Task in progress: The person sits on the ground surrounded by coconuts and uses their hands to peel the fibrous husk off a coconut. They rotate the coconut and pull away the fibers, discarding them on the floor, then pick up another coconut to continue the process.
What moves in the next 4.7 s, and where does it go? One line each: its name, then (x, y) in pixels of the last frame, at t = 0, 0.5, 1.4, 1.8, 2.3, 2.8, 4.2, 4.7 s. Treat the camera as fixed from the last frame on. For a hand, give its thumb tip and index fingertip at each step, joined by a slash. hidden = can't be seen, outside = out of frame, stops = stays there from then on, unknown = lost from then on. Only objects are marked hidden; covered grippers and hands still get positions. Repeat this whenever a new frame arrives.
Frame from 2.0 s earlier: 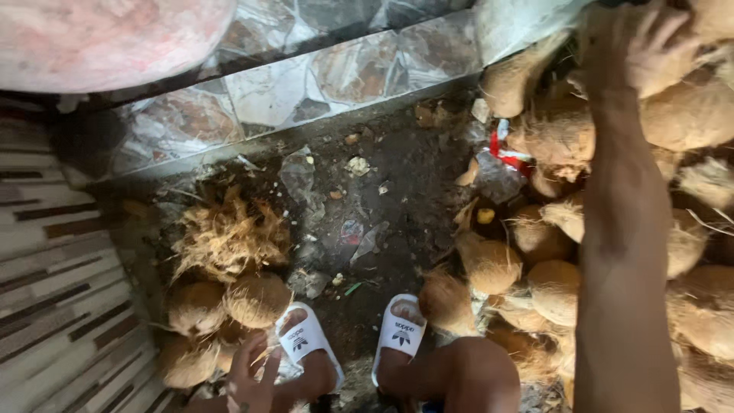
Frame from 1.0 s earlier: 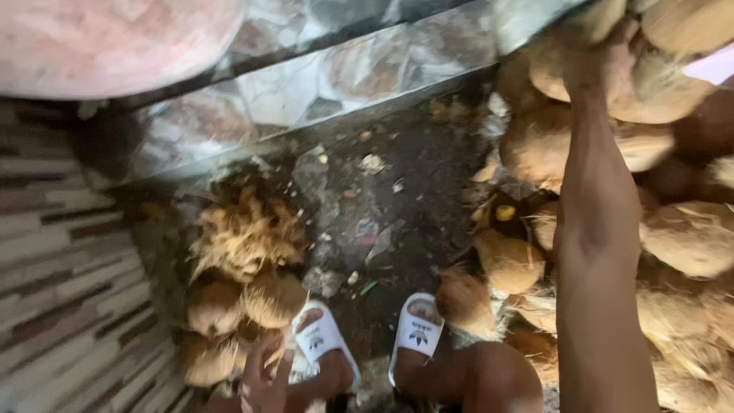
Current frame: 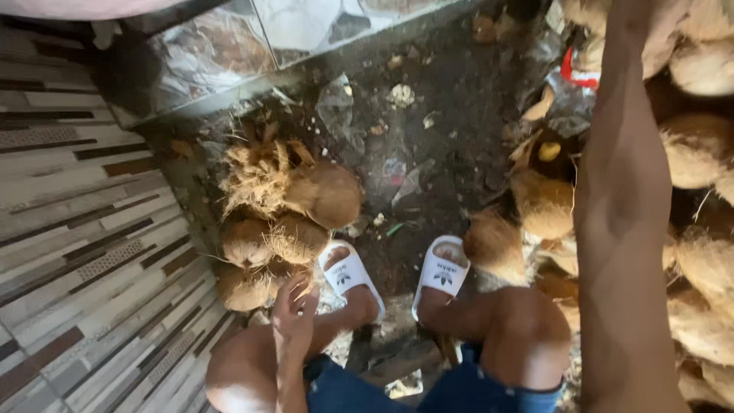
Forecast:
brown fibrous coconut: outside (597, 6) (537, 37) (508, 78) (503, 117) (473, 163) outside outside
left hand: (315, 294)/(303, 278) (312, 296)/(302, 281) (310, 299)/(301, 285) (310, 300)/(298, 285) (315, 304)/(302, 288) (310, 314)/(299, 298) (311, 400)/(358, 357) outside/(344, 382)

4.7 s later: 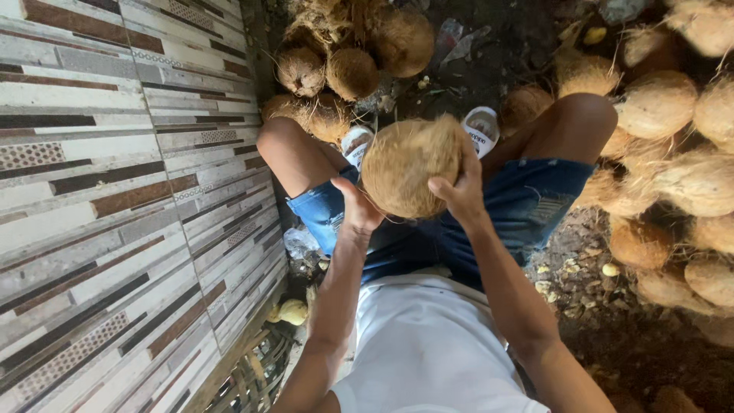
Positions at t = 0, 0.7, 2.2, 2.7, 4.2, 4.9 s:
brown fibrous coconut: (413, 168) (405, 168) (396, 169) (399, 166) (416, 180) (406, 182)
left hand: (342, 173)/(392, 155) (370, 180)/(371, 154) (367, 177)/(370, 155) (377, 176)/(363, 160) (374, 176)/(393, 167) (364, 173)/(389, 163)
right hand: (425, 189)/(448, 120) (420, 176)/(446, 182) (432, 172)/(442, 179) (430, 165)/(444, 187) (465, 171)/(464, 191) (432, 158)/(456, 186)

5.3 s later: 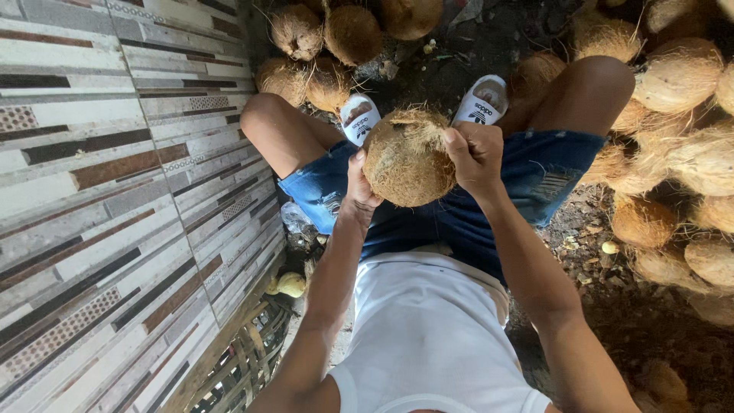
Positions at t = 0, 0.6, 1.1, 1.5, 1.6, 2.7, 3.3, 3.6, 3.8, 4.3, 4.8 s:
brown fibrous coconut: (409, 159) (412, 162) (410, 160) (415, 161) (416, 160) (421, 160) (417, 155) (407, 158) (400, 156) (409, 160) (420, 143)
tuft of coconut husk fibers: hidden hidden hidden hidden hidden hidden hidden (471, 145) (465, 135) (473, 134) (480, 132)
left hand: (363, 151)/(387, 141) (362, 148)/(390, 139) (364, 147)/(389, 137) (370, 148)/(393, 139) (370, 148)/(392, 139) (375, 144)/(394, 136) (367, 141)/(394, 131) (366, 144)/(398, 138) (360, 138)/(401, 135) (362, 155)/(401, 126) (361, 139)/(397, 130)
right hand: (450, 130)/(465, 169) (441, 125)/(453, 159) (423, 131)/(446, 139) (436, 124)/(454, 152) (441, 122)/(452, 151) (451, 127)/(477, 163) (438, 131)/(474, 161) (442, 141)/(474, 169) (438, 129)/(449, 160) (459, 119)/(439, 117) (517, 109)/(489, 107)

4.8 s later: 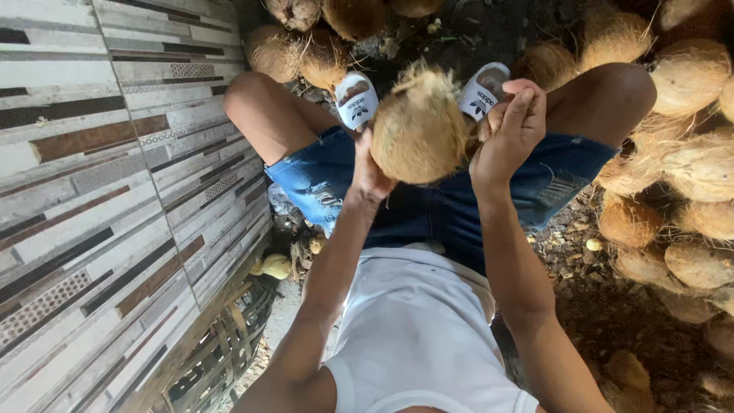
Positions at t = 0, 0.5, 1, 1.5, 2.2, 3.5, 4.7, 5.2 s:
brown fibrous coconut: (420, 132) (395, 114) (419, 149) (414, 144) (415, 147) (412, 157) (407, 136) (401, 138)
tuft of coconut husk fibers: (487, 126) (484, 122) (480, 118) (476, 114) (475, 114) (460, 135) (457, 128) (450, 122)
left hand: (359, 123)/(396, 116) (345, 118)/(378, 107) (361, 137)/(410, 130) (363, 142)/(392, 130) (368, 145)/(396, 134) (369, 139)/(396, 130) (370, 132)/(389, 119) (367, 128)/(387, 112)
right hand: (529, 104)/(500, 99) (476, 119)/(460, 142) (468, 100)/(467, 136) (458, 106)/(451, 106) (442, 110)/(451, 113) (430, 137)/(457, 147) (461, 115)/(471, 140) (419, 121)/(449, 139)

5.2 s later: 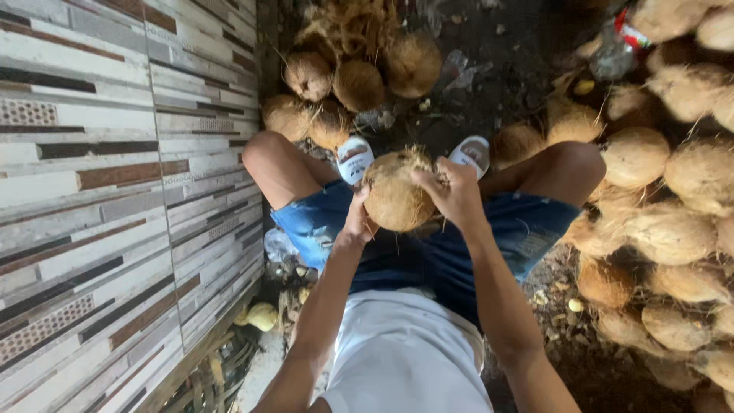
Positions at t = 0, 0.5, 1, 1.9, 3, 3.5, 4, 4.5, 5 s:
brown fibrous coconut: (399, 192) (401, 190) (401, 188) (406, 172) (402, 174) (402, 176) (402, 184) stops
tuft of coconut husk fibers: (442, 180) (461, 179) (445, 182) (449, 160) (444, 163) (441, 159) (453, 167) (461, 164) (453, 171)
left hand: (370, 182)/(386, 170) (370, 184)/(382, 173) (369, 183)/(383, 173) (376, 167)/(390, 168) (373, 168)/(387, 166) (374, 170)/(385, 168) (374, 174)/(384, 175) (372, 175)/(393, 174) (363, 169)/(386, 167)
right hand: (415, 178)/(441, 194) (437, 173)/(450, 203) (422, 174)/(438, 193) (449, 145)/(451, 158) (426, 157)/(432, 173) (422, 153)/(439, 169) (425, 159)/(442, 185) (431, 172)/(443, 189) (436, 158)/(433, 165)

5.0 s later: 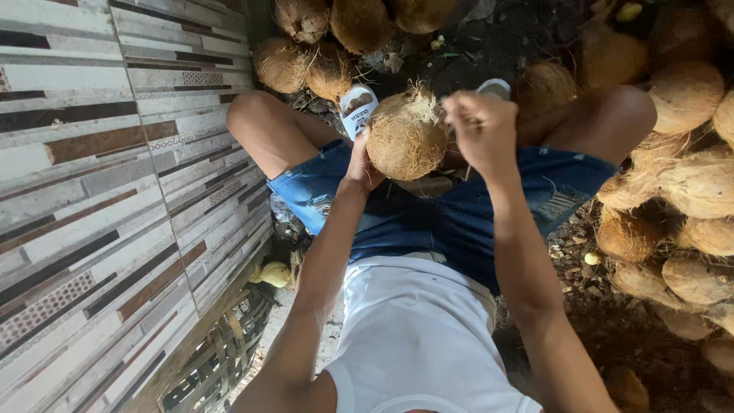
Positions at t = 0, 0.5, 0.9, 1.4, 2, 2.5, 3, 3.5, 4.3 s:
tuft of coconut husk fibers: (468, 122) (455, 124) (464, 116) (463, 117) (453, 130) (461, 117) (456, 120) (454, 122) (460, 130)
right hand: (449, 107)/(445, 116) (429, 114)/(446, 139) (436, 106)/(452, 140) (438, 112)/(442, 111) (425, 114)/(436, 126) (428, 109)/(440, 109) (434, 109)/(442, 113) (430, 107)/(444, 122) (440, 109)/(442, 105)

